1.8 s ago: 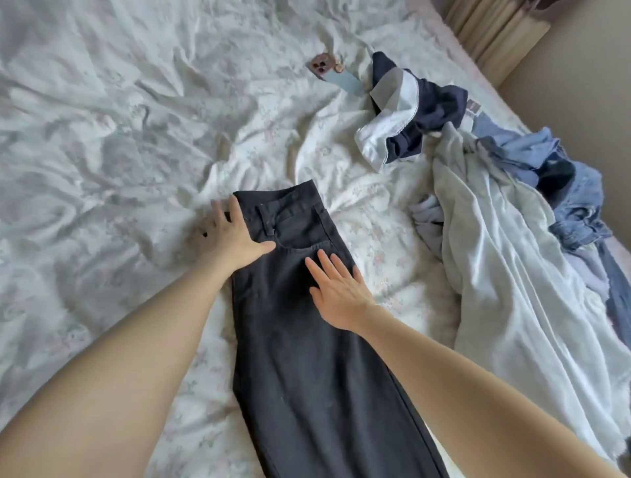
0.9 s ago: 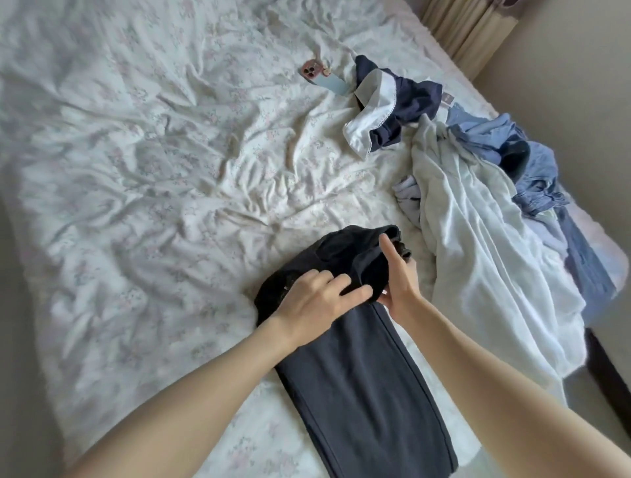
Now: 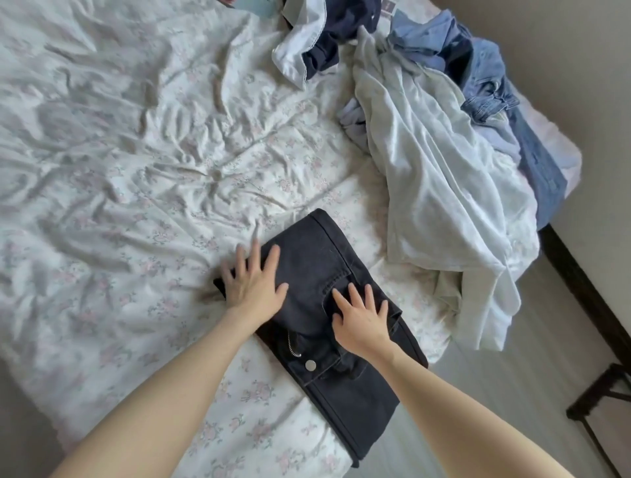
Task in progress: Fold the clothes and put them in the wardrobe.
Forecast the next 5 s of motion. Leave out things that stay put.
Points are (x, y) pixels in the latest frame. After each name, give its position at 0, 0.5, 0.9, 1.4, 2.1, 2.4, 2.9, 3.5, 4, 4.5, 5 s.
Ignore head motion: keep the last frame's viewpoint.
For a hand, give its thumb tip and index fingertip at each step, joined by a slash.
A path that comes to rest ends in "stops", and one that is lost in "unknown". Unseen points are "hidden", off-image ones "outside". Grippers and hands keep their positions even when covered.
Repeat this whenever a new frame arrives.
black trousers: (317, 320) (330, 318) (331, 296) (332, 291) (371, 347) (366, 357) (361, 343) (349, 304) (339, 284) (328, 309) (326, 312)
left hand: (289, 281)/(275, 242) (276, 278)/(262, 257) (275, 231)/(264, 213) (260, 173)/(249, 159) (391, 413)/(385, 371) (336, 350)/(323, 310) (315, 321)/(299, 291) (293, 217)/(275, 205) (311, 279)/(314, 250) (316, 333)/(305, 304) (250, 253)/(217, 261)
right hand: (337, 311)/(334, 285) (321, 245)/(285, 221) (321, 192)/(318, 189) (338, 155)/(323, 141) (447, 362)/(420, 339) (414, 351)/(397, 330) (358, 277)/(324, 252) (355, 195)/(347, 175) (387, 264)/(379, 239) (370, 324)/(361, 304) (359, 237)/(364, 244)

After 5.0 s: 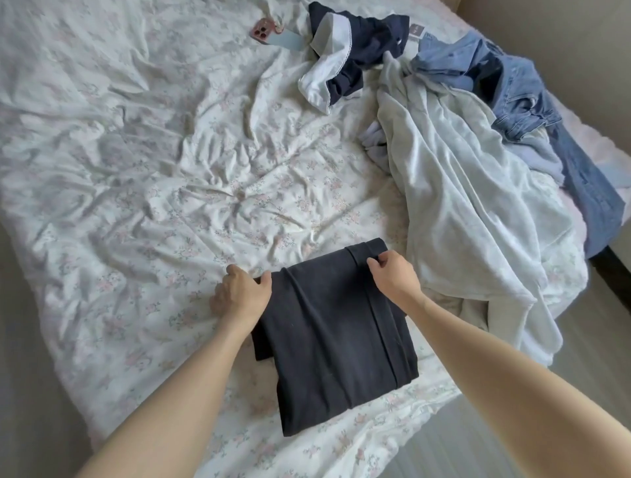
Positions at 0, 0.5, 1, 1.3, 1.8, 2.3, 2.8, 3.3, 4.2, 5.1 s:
black trousers: (335, 333) (332, 329) (330, 334) (329, 335) (334, 358) outside hidden hidden hidden hidden
left hand: (264, 270)/(234, 276) (238, 271)/(243, 293) (319, 273)/(302, 253) (334, 291)/(313, 271) (335, 339)/(325, 311) outside unknown
right hand: (372, 259)/(378, 266) (387, 252)/(388, 248) (365, 291)/(386, 265) (367, 298)/(388, 256) (374, 303)/(366, 275) (258, 453)/(194, 416) unknown

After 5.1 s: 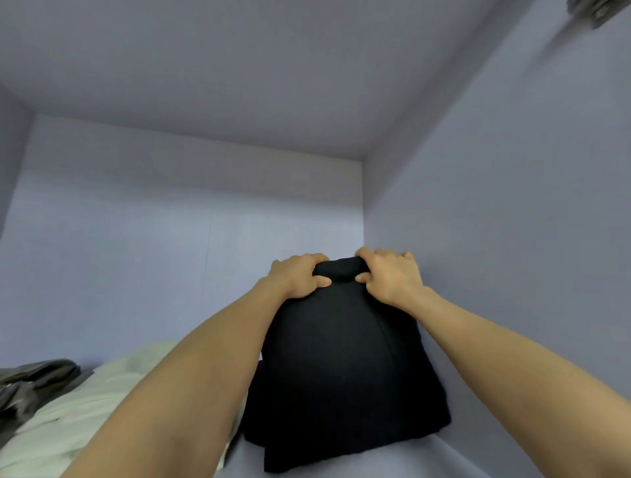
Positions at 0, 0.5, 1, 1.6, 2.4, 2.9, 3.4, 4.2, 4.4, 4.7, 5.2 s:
black trousers: (345, 365) (347, 393) (341, 386) (340, 406) (336, 406) (336, 406) (336, 406) hidden hidden hidden hidden
left hand: (326, 276)/(328, 264) (339, 371)/(333, 343) (335, 437)/(337, 367) (298, 338)/(299, 303) (310, 317)/(309, 294) (251, 296)/(253, 256) (69, 394)/(96, 351) unknown
right hand: (361, 271)/(359, 254) (345, 341)/(336, 326) (359, 437)/(351, 387) (361, 348)/(355, 323) (328, 333)/(327, 318) (305, 297)/(305, 272) (189, 386)/(179, 394) unknown

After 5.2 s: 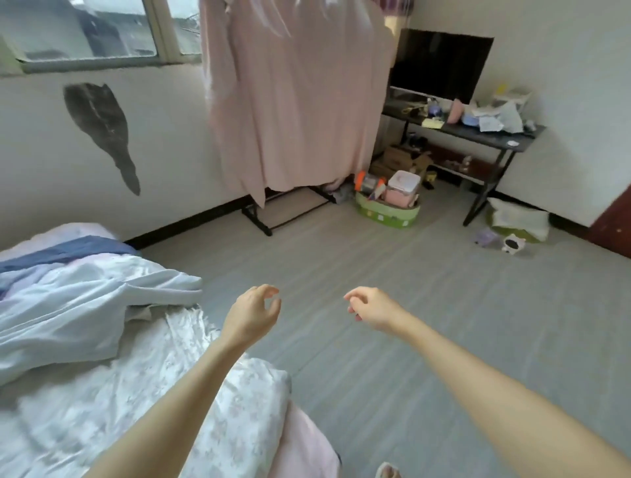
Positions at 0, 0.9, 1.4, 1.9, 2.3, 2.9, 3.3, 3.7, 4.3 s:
blue jeans: (59, 253) (59, 253) (59, 253) (59, 253) outside outside outside (76, 74) (180, 89)
left hand: (277, 298)/(277, 292) (139, 213)/(133, 214) (23, 230)/(16, 234) outside outside outside outside (46, 21)/(52, 22) outside
right hand: (352, 297)/(343, 299) (204, 187)/(196, 195) (79, 194)/(72, 205) (21, 221)/(24, 231) (25, 238)/(26, 248) outside outside (123, 113)/(118, 106) (223, 78)/(223, 74)

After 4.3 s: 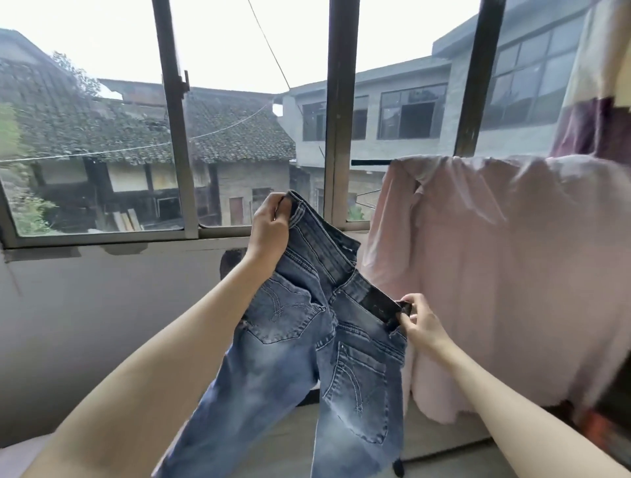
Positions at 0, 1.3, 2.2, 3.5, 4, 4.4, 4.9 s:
blue jeans: (315, 365) (417, 390) (458, 425) outside hidden hidden hidden
left hand: (287, 199)/(297, 201) (366, 247)/(379, 258) (446, 328)/(472, 300) (463, 473)/(445, 435) unknown
right hand: (399, 314)/(399, 303) (522, 325)/(528, 326) (478, 299)/(477, 292) (482, 390)/(487, 384) unknown

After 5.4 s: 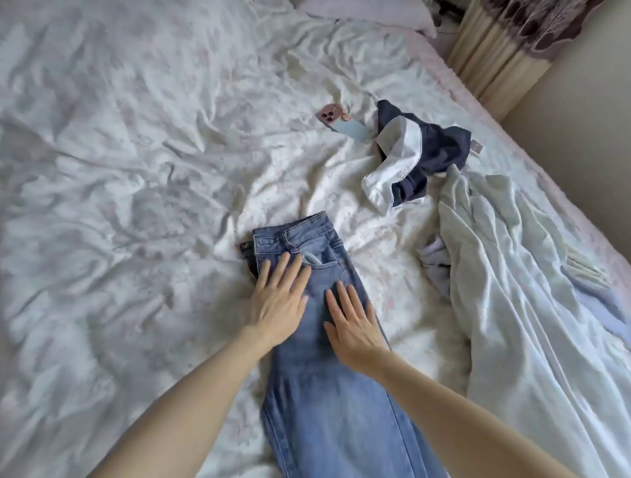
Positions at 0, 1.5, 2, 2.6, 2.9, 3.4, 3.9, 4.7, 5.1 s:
blue jeans: (330, 389) (361, 411) (346, 405) (341, 408) (341, 408) (341, 408) (347, 384) (377, 464) (369, 465)
left hand: (304, 306)/(304, 273) outside outside (401, 389)/(405, 352) (370, 344)/(374, 311) (314, 283)/(286, 227) (295, 266)/(277, 239) outside (376, 464)/(370, 404)
right hand: (327, 318)/(329, 285) outside outside (402, 477)/(414, 437) (372, 418)/(382, 381) (339, 322)/(344, 291) (343, 298)/(339, 284) outside/(471, 455) outside

